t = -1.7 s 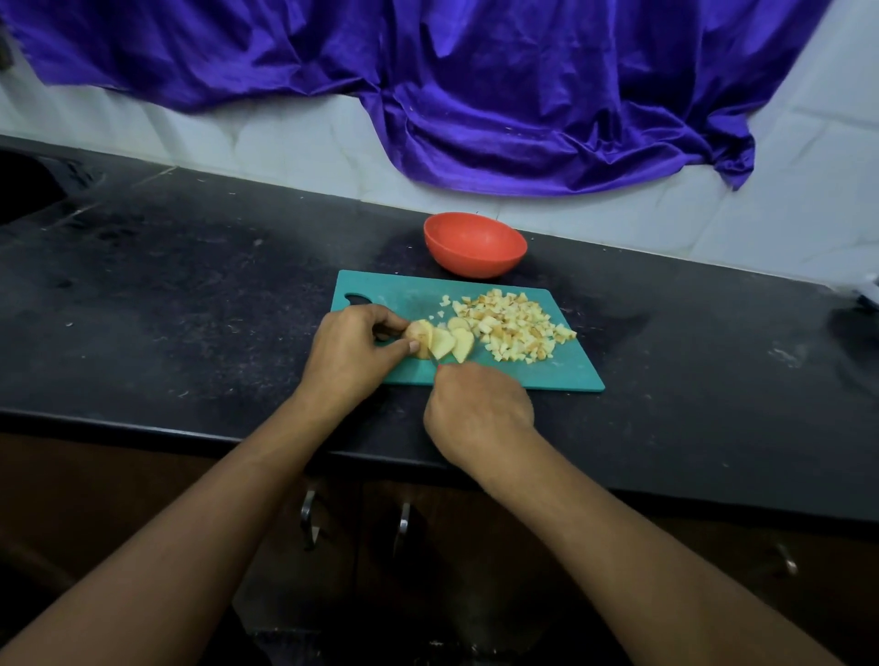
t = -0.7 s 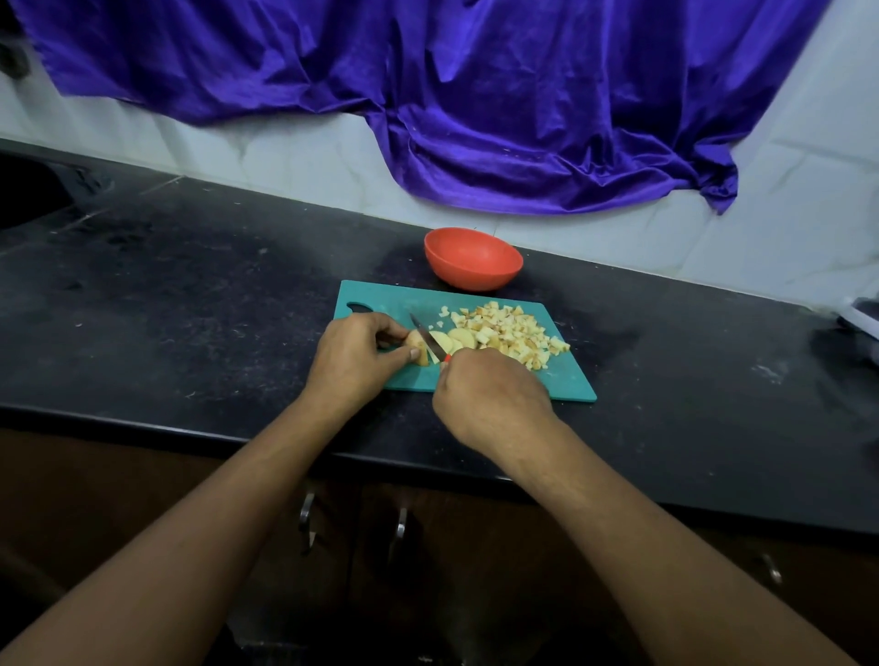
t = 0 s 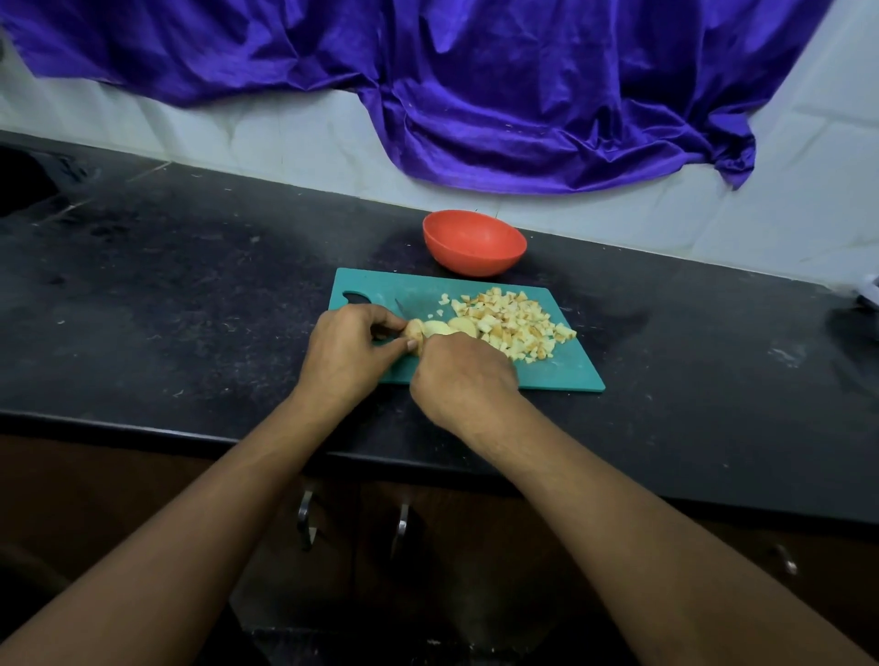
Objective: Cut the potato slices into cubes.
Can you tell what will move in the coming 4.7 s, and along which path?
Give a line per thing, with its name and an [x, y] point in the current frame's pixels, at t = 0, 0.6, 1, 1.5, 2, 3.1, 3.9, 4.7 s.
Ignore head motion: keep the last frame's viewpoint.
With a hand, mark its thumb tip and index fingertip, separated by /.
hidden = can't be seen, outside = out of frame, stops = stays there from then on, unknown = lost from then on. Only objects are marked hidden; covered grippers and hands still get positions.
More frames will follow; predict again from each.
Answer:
knife with orange-red handle: [411, 327] [443, 358] [434, 335] [425, 334] [405, 320] [426, 333] [421, 335] [406, 323]
right hand: [426, 364]/[429, 359] [448, 378]/[456, 399] [441, 356]/[452, 381] [436, 366]/[443, 371] [422, 360]/[425, 358] [435, 362]/[447, 378] [426, 372]/[442, 374] [422, 357]/[427, 353]

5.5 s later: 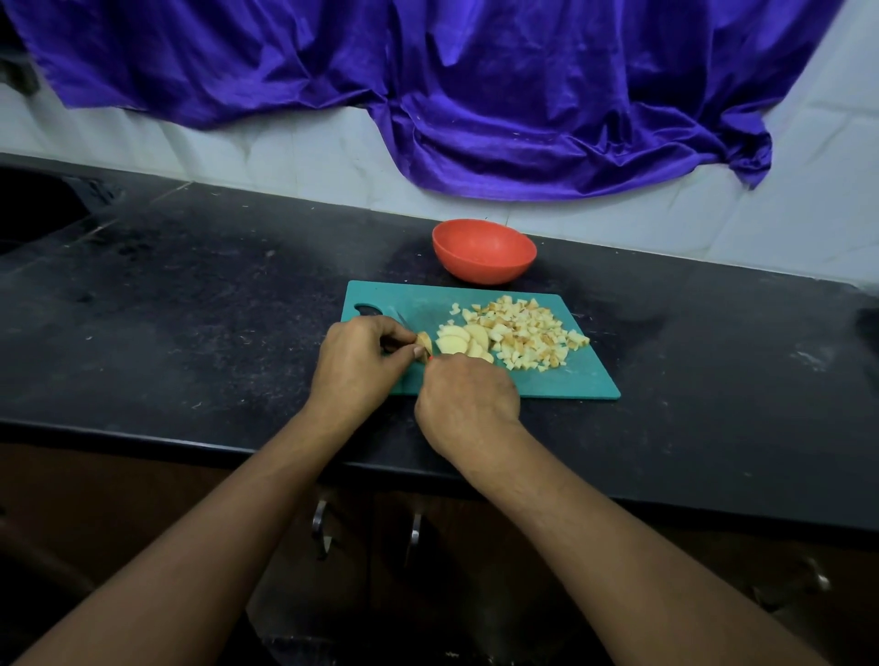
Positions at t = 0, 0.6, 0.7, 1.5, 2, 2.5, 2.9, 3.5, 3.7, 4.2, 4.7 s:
knife with orange-red handle: [415, 335] [458, 362] [464, 352] [536, 318] [537, 316] [536, 315] [535, 316] [533, 317] [531, 317] [532, 318] [523, 319]
sliced potato chunk: [423, 345] [421, 351] [422, 350] [469, 340] [476, 340] [435, 314] [423, 303] [413, 302] stops
potato slice: hidden hidden hidden [494, 361] [494, 361] [494, 361] [494, 361] [487, 355] [482, 352] [478, 343] [451, 338]
left hand: [418, 347]/[416, 333] [417, 347]/[416, 340] [420, 348]/[417, 338] [469, 358]/[466, 306] [465, 365]/[503, 327] [440, 333]/[444, 306] [437, 322]/[437, 271] [481, 349]/[469, 336] [482, 352]/[472, 329] [471, 348]/[470, 333] [444, 329]/[446, 317]
right hand: [434, 380]/[441, 374] [472, 375]/[481, 409] [477, 362]/[483, 398] [534, 335]/[522, 369] [539, 333]/[525, 367] [537, 334]/[523, 370] [536, 333]/[523, 369] [536, 335]/[522, 371] [534, 334]/[522, 371] [535, 334]/[521, 371] [526, 337]/[514, 373]

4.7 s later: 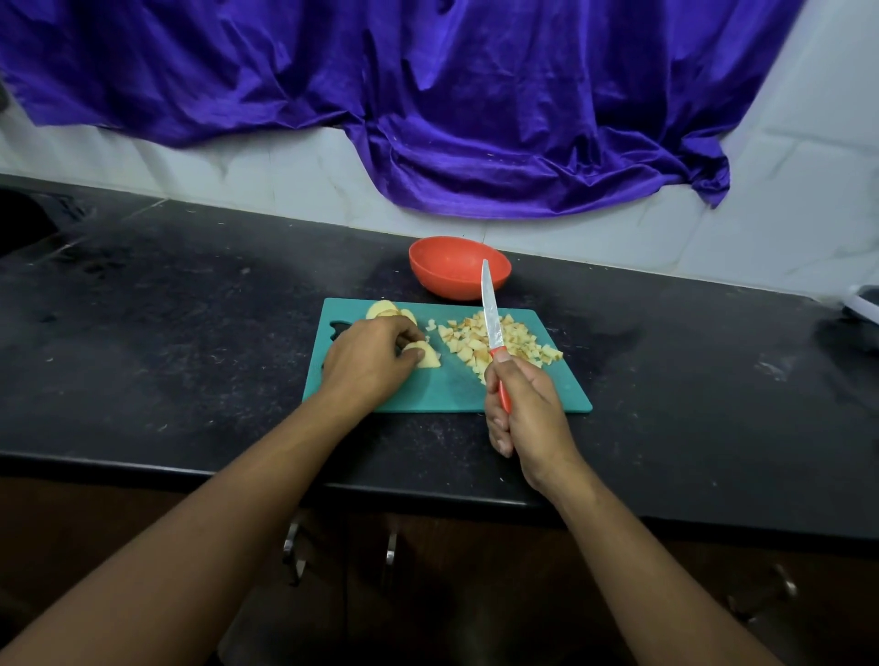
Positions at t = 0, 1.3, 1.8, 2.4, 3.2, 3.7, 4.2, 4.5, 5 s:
knife with orange-red handle: [494, 335] [438, 382] [441, 376] [428, 384] [423, 382] [422, 384] [428, 380] [425, 381] [416, 388]
potato slice: [424, 354] [411, 372] [406, 375] [406, 375] [406, 377] [407, 376] [407, 381] [402, 381] [399, 378]
left hand: [419, 345]/[421, 333] [401, 370]/[400, 358] [400, 369]/[398, 360] [398, 369]/[398, 360] [395, 368]/[399, 361] [395, 371]/[399, 364] [394, 372]/[398, 368] stops
right hand: [497, 352]/[487, 388] [448, 398]/[457, 406] [452, 394]/[459, 415] [444, 405]/[454, 403] [434, 399]/[447, 414] [440, 411]/[450, 406] [437, 400]/[448, 414] [434, 398]/[449, 423] [426, 402]/[441, 411]

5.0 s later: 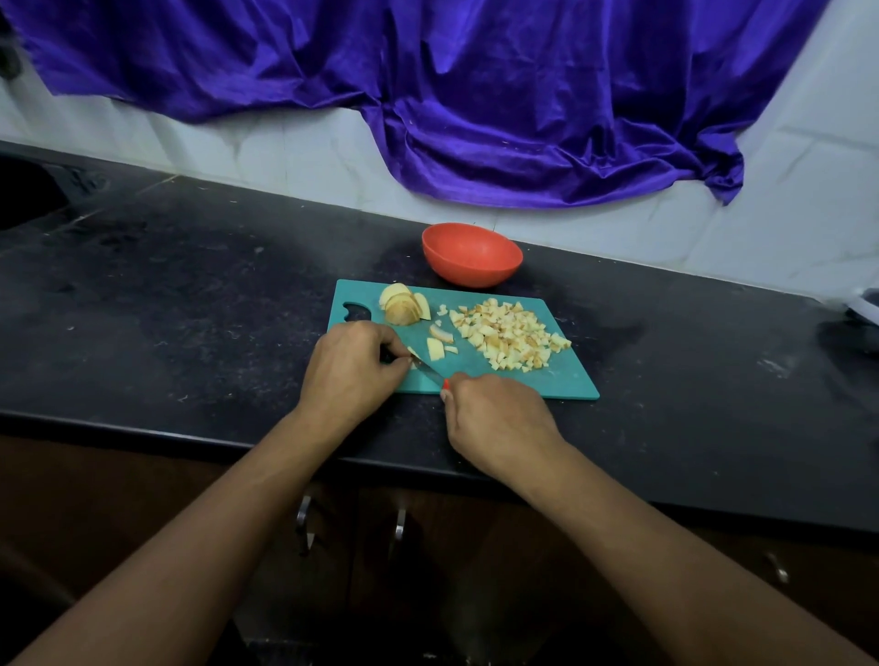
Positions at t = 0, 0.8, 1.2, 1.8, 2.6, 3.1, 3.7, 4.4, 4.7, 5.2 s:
knife with orange-red handle: [430, 369] [509, 330] [512, 330] [508, 330] [507, 332] [508, 332] [462, 351] [442, 355] [468, 359] [443, 357]
left hand: [406, 354]/[406, 352] [435, 342]/[440, 327] [411, 343]/[443, 344] [413, 362]/[437, 346] [424, 354]/[437, 323] [442, 361]/[438, 338] [445, 353]/[426, 327] [436, 353]/[427, 328] stops
right hand: [439, 383]/[452, 393] [514, 350]/[504, 383] [515, 348]/[506, 383] [512, 349]/[503, 384] [511, 349]/[502, 385] [511, 350]/[502, 384] [468, 368]/[474, 395] [456, 391]/[463, 381] [471, 377]/[479, 394] [445, 371]/[455, 391]

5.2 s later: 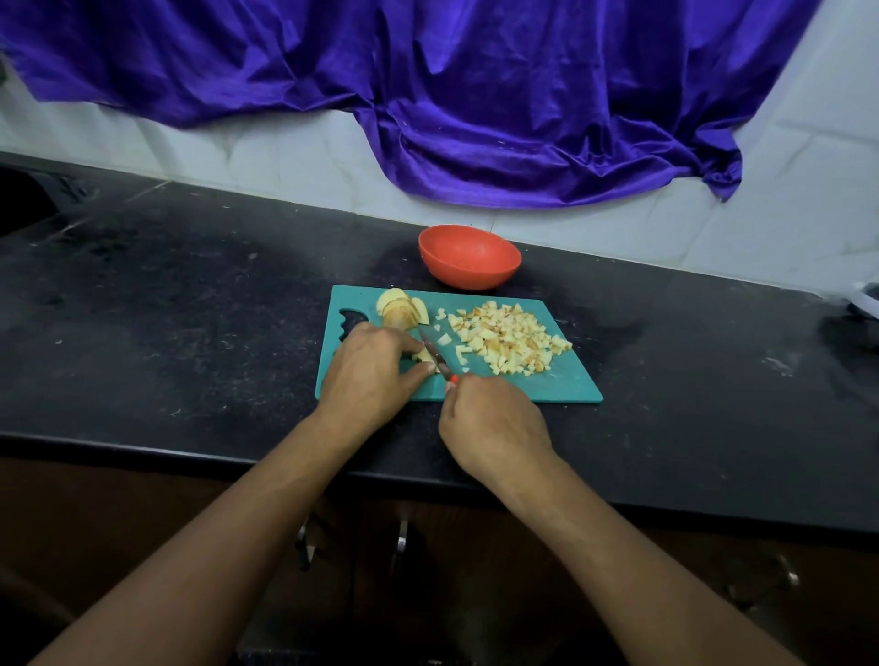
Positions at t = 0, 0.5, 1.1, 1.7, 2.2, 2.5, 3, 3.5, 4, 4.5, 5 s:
knife with orange-red handle: [442, 364] [438, 364] [446, 367] [459, 364] [429, 357] [432, 365] [459, 365] [427, 368] [482, 338] [471, 340] [475, 356]
left hand: [429, 358]/[421, 335] [428, 360]/[420, 336] [425, 357]/[415, 336] [423, 356]/[416, 337] [416, 354]/[416, 344] [411, 352]/[416, 348] [418, 352]/[411, 353] [384, 351]/[398, 335] [382, 355]/[400, 341] [387, 355]/[403, 343] [399, 330]/[414, 322]
right hand: [445, 378]/[455, 398] [455, 403]/[466, 390] [455, 393]/[466, 400] [465, 375]/[478, 402] [439, 378]/[452, 385] [450, 396]/[457, 389] [470, 373]/[477, 400] [439, 382]/[456, 402] [497, 351]/[507, 370] [483, 353]/[495, 383] [492, 378]/[499, 402]

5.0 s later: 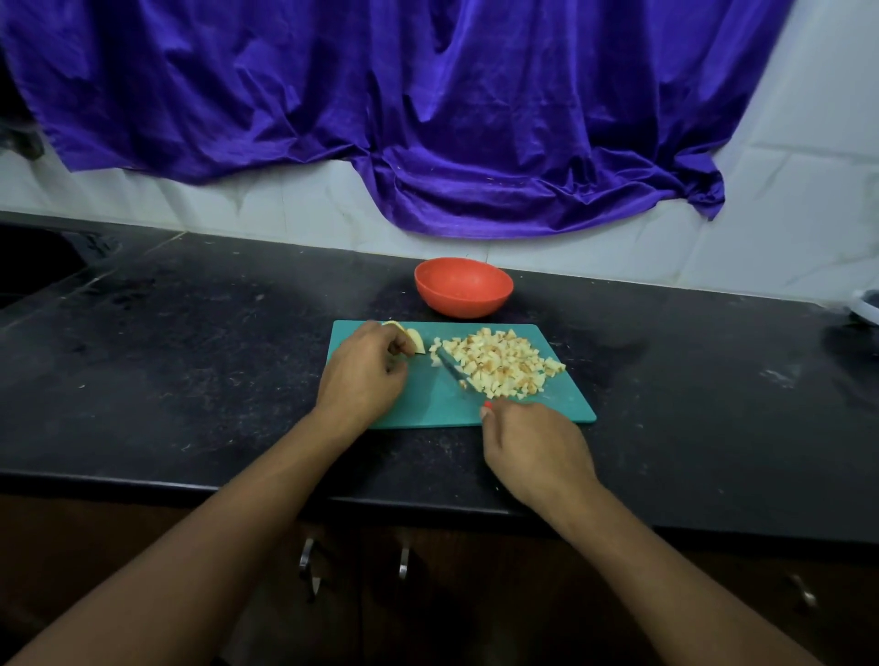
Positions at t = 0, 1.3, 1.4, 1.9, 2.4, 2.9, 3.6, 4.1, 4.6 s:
knife with orange-red handle: [467, 382] [485, 375] [483, 376] [449, 396] [443, 404] [459, 395] [446, 403] [438, 412] [436, 402]
left hand: [395, 360]/[409, 352] [405, 380]/[415, 366] [407, 383]/[411, 373] [415, 402]/[410, 386] [417, 401]/[411, 387] [420, 400]/[410, 388] [417, 399]/[409, 385] stops
right hand: [484, 403]/[493, 426] [495, 397]/[503, 423] [494, 398]/[503, 427] [461, 411]/[471, 443] [452, 421]/[465, 436] [467, 408]/[478, 441] [456, 419]/[469, 442] [452, 428]/[465, 441] [446, 417]/[458, 436]

